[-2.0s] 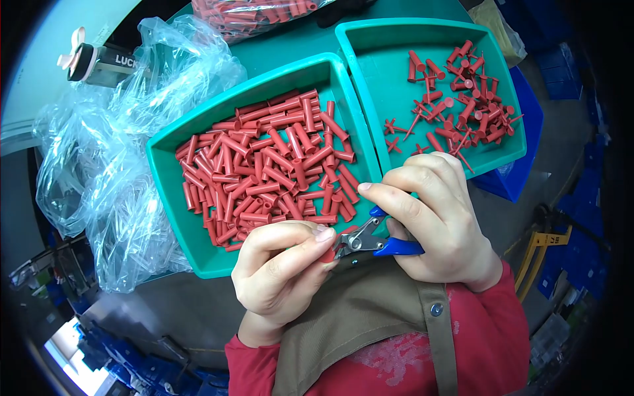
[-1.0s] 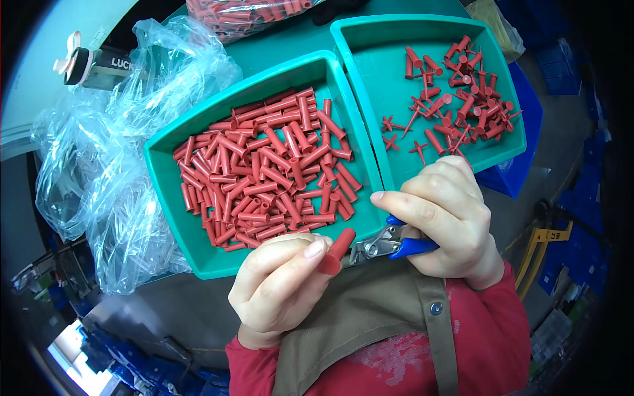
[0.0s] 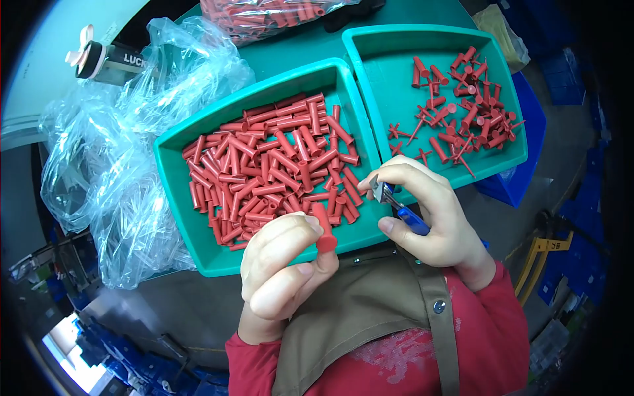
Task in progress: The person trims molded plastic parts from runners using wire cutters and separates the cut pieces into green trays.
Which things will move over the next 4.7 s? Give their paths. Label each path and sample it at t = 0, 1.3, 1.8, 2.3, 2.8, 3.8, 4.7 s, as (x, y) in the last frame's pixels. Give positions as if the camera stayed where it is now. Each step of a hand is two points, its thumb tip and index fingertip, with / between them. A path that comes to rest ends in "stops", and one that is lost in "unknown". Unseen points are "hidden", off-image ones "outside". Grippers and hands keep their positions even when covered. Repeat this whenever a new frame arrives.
blue-handled wire cutters: (398, 206) (498, 117) (441, 140) (442, 144) (415, 217) (395, 199) (397, 200)
red cross-shaped plastic runner: hidden hidden hidden (420, 163) (378, 153) (381, 159) (383, 163)
left hand: (333, 235)/(300, 268) (282, 180)/(275, 130) (302, 188)/(304, 151) (391, 186)/(414, 159) (336, 158)/(337, 141) (335, 162)/(338, 144) (338, 162)/(344, 139)
right hand: (383, 225)/(371, 187) (489, 126)/(495, 113) (455, 153)/(451, 134) (435, 163)/(434, 135) (414, 259)/(392, 230) (390, 231)/(374, 202) (392, 229)/(378, 201)

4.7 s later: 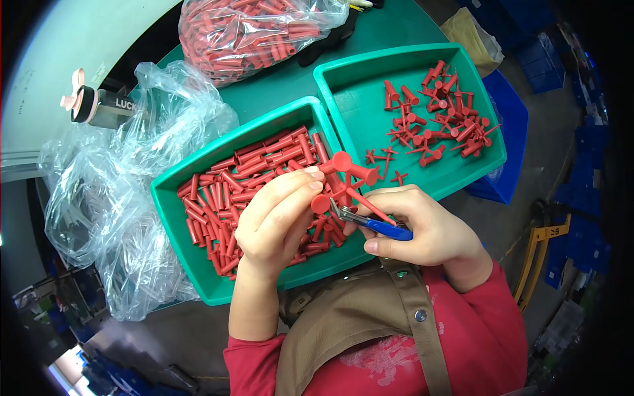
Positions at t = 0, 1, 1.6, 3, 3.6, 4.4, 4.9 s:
blue-handled wire cutters: (371, 224) (376, 246) (394, 252) (396, 190) (406, 129) (377, 160) (377, 177)
red cross-shaped plastic runner: (354, 194) (350, 219) (358, 220) (327, 201) (339, 165) (345, 188) (348, 194)
red flanged plastic tube: (321, 204) (322, 240) (311, 252) hidden hidden hidden hidden
left hand: (315, 196)/(316, 179) (336, 246)/(324, 223) (329, 255)/(321, 232) (328, 226)/(300, 210) (299, 197)/(284, 162) (310, 194)/(286, 172) (310, 197)/(308, 180)
right hand: (369, 249)/(354, 227) (378, 273)/(361, 256) (392, 272)/(376, 260) (368, 204)/(368, 169) (360, 163)/(370, 134) (372, 164)/(353, 147) (373, 167)/(346, 155)

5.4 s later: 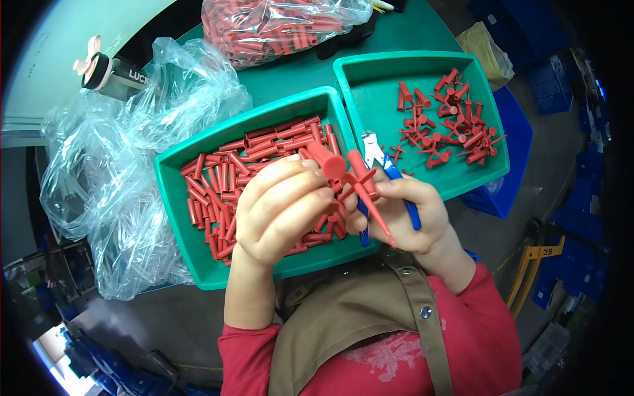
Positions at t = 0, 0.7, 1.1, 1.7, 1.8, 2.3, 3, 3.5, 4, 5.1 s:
blue-handled wire cutters: (381, 170) (370, 228) (369, 224) (383, 218) (382, 216) (382, 218) (404, 191) (419, 176) (422, 158) (379, 237)
red cross-shaped plastic runner: (364, 193) (360, 196) (362, 199) (370, 201) (370, 200) (354, 173) hidden hidden (353, 207) (356, 194)
red flanged plastic tube: hidden hidden hidden (348, 195) (347, 194) (345, 196) (356, 207) (356, 213) hidden hidden
left hand: (328, 193)/(328, 184) (327, 191)/(337, 178) (328, 194)/(340, 178) (337, 197)/(353, 176) (336, 196)/(353, 175) (337, 198)/(350, 175) (352, 213)/(362, 191) (355, 217)/(366, 201) (333, 213)/(333, 195) (324, 196)/(339, 170)
right hand: (381, 187)/(355, 173) (382, 264)/(359, 247) (382, 258)/(360, 252) (399, 223)/(377, 259) (398, 219)/(378, 257) (399, 221)/(384, 256) (353, 223)/(369, 171) (374, 211)/(381, 173) (398, 191)/(397, 168) (381, 265)/(366, 247)

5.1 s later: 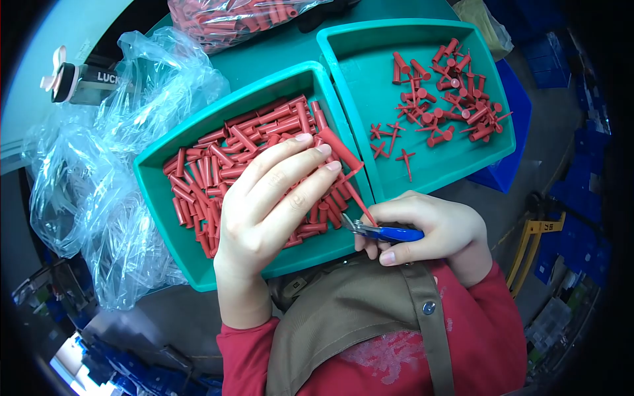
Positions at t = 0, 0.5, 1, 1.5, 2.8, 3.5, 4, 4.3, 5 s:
blue-handled wire cutters: (379, 232) (372, 220) (367, 215) (369, 214) (410, 178) (417, 147) (431, 126) (432, 130) (387, 213)
red cross-shaped plastic runner: (351, 188) (354, 191) (352, 189) (350, 185) hidden hidden hidden hidden (326, 237)
red flanged plastic tube: hidden hidden hidden (327, 184) (330, 182) (333, 197) hidden hidden hidden
red flanged plastic tube: (341, 148) (346, 153) (342, 158) hidden hidden hidden hidden hidden (353, 220)
left hand: (314, 191)/(328, 161) (323, 191)/(335, 169) (324, 190)/(336, 166) (315, 189)/(333, 160) (324, 186)/(339, 163) (332, 208)/(344, 187) (308, 206)/(324, 194) (308, 217)/(312, 207) (330, 245)/(336, 226)
right hand: (382, 264)/(365, 242) (382, 258)/(357, 246) (377, 247)/(361, 251) (384, 232)/(364, 257) (390, 229)/(378, 194) (363, 188)/(371, 151) (397, 165)/(397, 135) (405, 171)/(402, 139) (357, 233)/(356, 209)

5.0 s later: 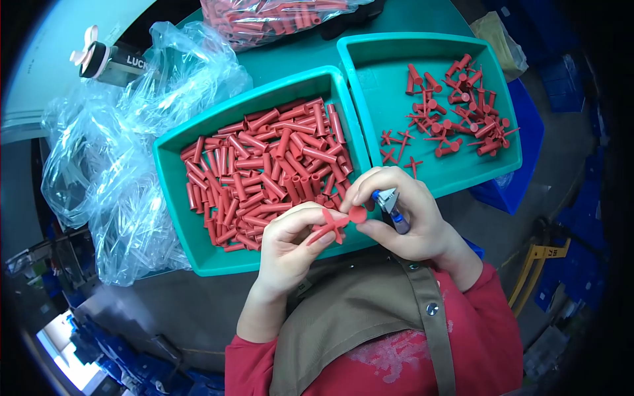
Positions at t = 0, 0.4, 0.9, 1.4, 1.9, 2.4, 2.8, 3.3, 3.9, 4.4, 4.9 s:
blue-handled wire cutters: (389, 208) (380, 194) (380, 192) (369, 233) (346, 252) (336, 254) (358, 245) (348, 221) (365, 233) (373, 244) (365, 232)
red cross-shaped plastic runner: (330, 227) (330, 234) (295, 218) (288, 205) (296, 228) (295, 233) (282, 212) (287, 206) (278, 217) (304, 205) (291, 205)
red flanged plastic tube: (357, 213) (346, 211) (318, 237) (304, 200) (295, 206) (288, 206) (267, 195) (279, 181) (299, 215) (314, 224) (293, 185)
left hand: (333, 236)/(340, 218) (319, 235)/(306, 217) (252, 200)/(262, 204) (275, 192)/(261, 196) (307, 243)/(274, 244) (313, 254)/(287, 262) (286, 221)/(254, 209) (271, 201)/(251, 195) (267, 219)/(241, 209) (292, 201)/(265, 207) (297, 206)/(273, 209)
right hand: (359, 226)/(360, 201) (354, 228)/(351, 196) (385, 233)/(358, 207) (376, 272)/(352, 254) (350, 285)/(331, 272) (346, 282)/(331, 278) (368, 285)/(335, 263) (343, 261)/(324, 231) (364, 271)/(341, 247) (376, 279)/(353, 255) (370, 266)/(349, 245)

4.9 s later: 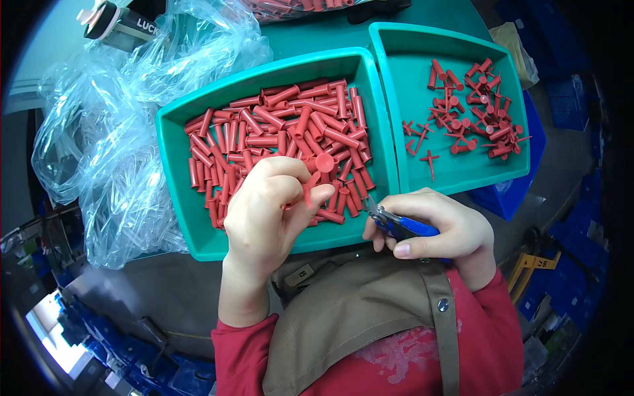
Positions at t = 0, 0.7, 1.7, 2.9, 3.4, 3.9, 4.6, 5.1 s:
blue-handled wire cutters: (392, 222) (412, 170) (443, 207) (485, 179) (470, 180) (474, 196) (432, 206) (433, 202)
red cross-shaped plastic runner: (308, 188) (384, 199) (414, 191) (418, 132) stops
red flanged plastic tube: (324, 164) (366, 159) (420, 178) (424, 192) (423, 210) (420, 221) (408, 213) (402, 210)
left hand: (323, 188)/(302, 189) (335, 219)/(345, 199) (409, 172)/(424, 152) (419, 198)/(431, 180) (415, 219)/(423, 202) (410, 227)/(422, 207) (405, 222)/(391, 196) (396, 220)/(390, 193)
right hand: (397, 257)/(372, 235) (378, 201)/(377, 177) (453, 237)/(432, 231) (450, 214)/(464, 164) (435, 224)/(444, 185) (456, 202)/(464, 161) (460, 197)/(453, 156) (450, 200)/(450, 163)

